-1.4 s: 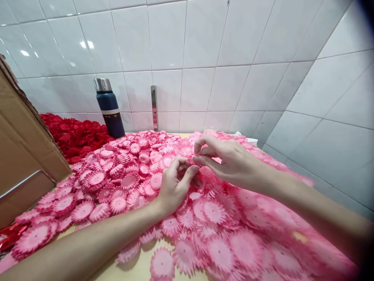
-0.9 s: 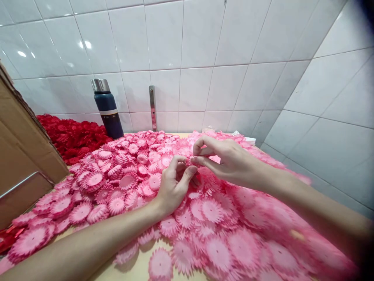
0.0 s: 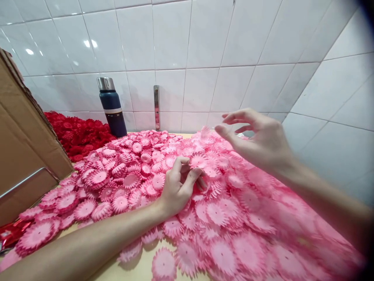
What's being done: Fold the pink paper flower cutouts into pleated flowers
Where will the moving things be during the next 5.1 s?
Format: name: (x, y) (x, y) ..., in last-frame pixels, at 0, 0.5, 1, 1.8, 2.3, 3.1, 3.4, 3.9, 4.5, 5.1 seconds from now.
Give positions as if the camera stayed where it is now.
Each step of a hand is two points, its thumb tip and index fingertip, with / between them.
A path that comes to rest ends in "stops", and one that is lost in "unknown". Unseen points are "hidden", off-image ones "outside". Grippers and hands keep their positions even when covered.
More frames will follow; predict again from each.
pink flower cutout: hidden hidden hidden (203, 146) (216, 133) hidden hidden hidden hidden hidden
left hand: (200, 168)/(193, 170) (203, 169)/(197, 166) (200, 165)/(196, 171) (198, 165)/(193, 171) (197, 167)/(194, 171) (204, 170)/(199, 167) (196, 165)/(196, 165) (207, 173)/(196, 162) (197, 164)/(193, 167) (196, 165)/(190, 170)
right hand: (217, 129)/(224, 125) (199, 160)/(198, 157) (202, 158)/(200, 160) (206, 142)/(206, 148) (220, 122)/(216, 128) (200, 159)/(200, 156) (200, 165)/(203, 163) (200, 161)/(201, 160) (199, 156)/(201, 161) (206, 150)/(209, 148)

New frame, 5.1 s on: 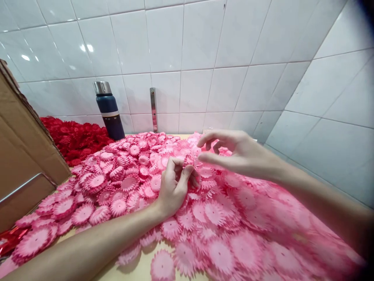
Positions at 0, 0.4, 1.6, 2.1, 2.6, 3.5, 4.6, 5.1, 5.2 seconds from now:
stack of pink flower cutouts: (192, 162) (192, 167) (208, 165) (191, 156) (162, 160) (160, 177) (162, 180) stops
left hand: (192, 166)/(186, 171) (193, 169)/(186, 175) (208, 171)/(207, 167) (195, 160)/(189, 150) (164, 166)/(161, 159) (168, 184)/(159, 171) (167, 181)/(165, 192) (172, 187)/(170, 191) (171, 185)/(170, 189)
right hand: (201, 151)/(203, 149) (212, 134)/(211, 138) (215, 160)/(213, 155) (195, 153)/(196, 159) (166, 152)/(169, 158) (169, 174)/(162, 180) (167, 183)/(162, 192) (168, 178)/(166, 188) (169, 177)/(166, 188)

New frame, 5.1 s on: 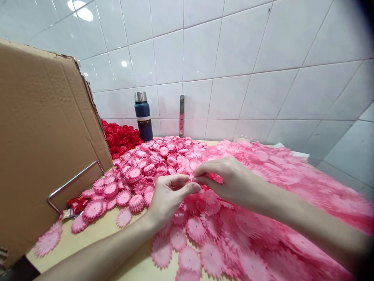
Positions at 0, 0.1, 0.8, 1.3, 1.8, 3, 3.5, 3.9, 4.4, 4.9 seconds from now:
stack of pink flower cutouts: (192, 180) (192, 179) (193, 171) (193, 176) (194, 179) (193, 179) (193, 181) (193, 180) (197, 177) (200, 180)
left hand: (203, 186)/(200, 190) (202, 184)/(200, 188) (193, 173)/(193, 173) (194, 174)/(195, 183) (198, 177)/(195, 191) (195, 178)/(194, 189) (200, 184)/(199, 185) (200, 184)/(199, 188) (198, 181)/(198, 191) (195, 181)/(195, 193)
right hand: (199, 178)/(196, 187) (200, 177)/(197, 187) (225, 132)/(225, 136) (196, 175)/(198, 175) (197, 186)/(188, 192) (199, 181)/(193, 192) (200, 181)/(196, 190) (204, 182)/(204, 192) (205, 168)/(206, 177) (209, 159)/(212, 165)

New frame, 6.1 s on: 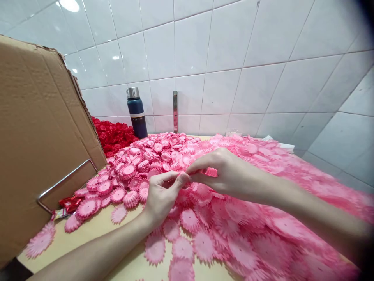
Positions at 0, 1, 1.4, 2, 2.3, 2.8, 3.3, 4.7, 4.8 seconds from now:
stack of pink flower cutouts: (187, 176) (187, 167) (186, 166) (187, 167) (187, 168) (186, 173) (186, 176) (187, 171) (187, 171)
left hand: (189, 175)/(192, 181) (189, 171)/(194, 175) (187, 170)/(194, 172) (184, 171)/(188, 175) (188, 173)/(187, 177) (187, 174)/(187, 186) (195, 180)/(189, 184) (188, 173)/(187, 181) (188, 174)/(185, 185)
right hand: (191, 178)/(185, 184) (197, 159)/(196, 165) (197, 154)/(197, 161) (194, 165)/(192, 164) (195, 170)/(190, 171) (188, 180)/(182, 184) (195, 178)/(187, 186) (193, 155)/(201, 171) (201, 147)/(202, 159)

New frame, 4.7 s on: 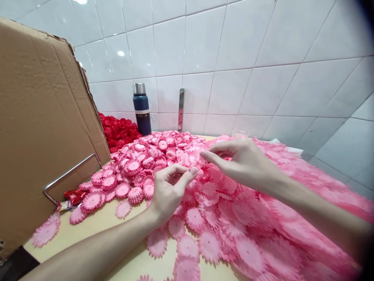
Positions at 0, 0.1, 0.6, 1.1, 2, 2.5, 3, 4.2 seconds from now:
stack of pink flower cutouts: (196, 169) (196, 169) (197, 170) (197, 171) (193, 169) (195, 172) (196, 166) (211, 179)
left hand: (197, 171)/(195, 179) (197, 171)/(193, 183) (196, 174)/(197, 177) (195, 171)/(196, 178) (195, 170)/(195, 181) (200, 173)/(195, 182) (197, 168)/(193, 177) (208, 188)/(203, 200)
right hand: (203, 153)/(210, 170) (211, 145)/(211, 158) (202, 171)/(196, 175) (197, 176)/(197, 172) (197, 175)/(193, 178) (205, 172)/(198, 178) (207, 158)/(204, 165) (240, 161)/(239, 172)

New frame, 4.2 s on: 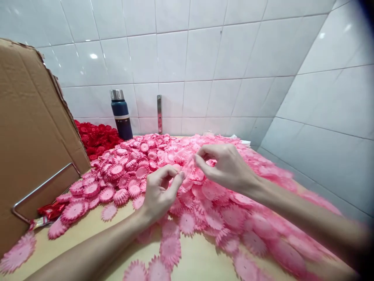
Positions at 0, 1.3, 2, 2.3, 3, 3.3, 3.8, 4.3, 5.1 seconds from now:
stack of pink flower cutouts: (183, 170) (176, 171) (172, 163) (173, 162) hidden hidden hidden hidden hidden
left hand: (182, 177)/(179, 187) (176, 169)/(180, 177) (171, 165)/(173, 157) (169, 164)/(168, 161) (150, 162)/(154, 150) (149, 169)/(160, 160) (157, 165)/(158, 156) (153, 149)/(157, 145) (154, 151)/(152, 152)
right hand: (203, 154)/(203, 163) (180, 176)/(183, 164) (176, 167)/(176, 169) (181, 161)/(178, 168) (188, 140)/(207, 146) (190, 145)/(203, 151) (185, 153)/(198, 159) (186, 155)/(196, 160) (178, 158)/(182, 162)

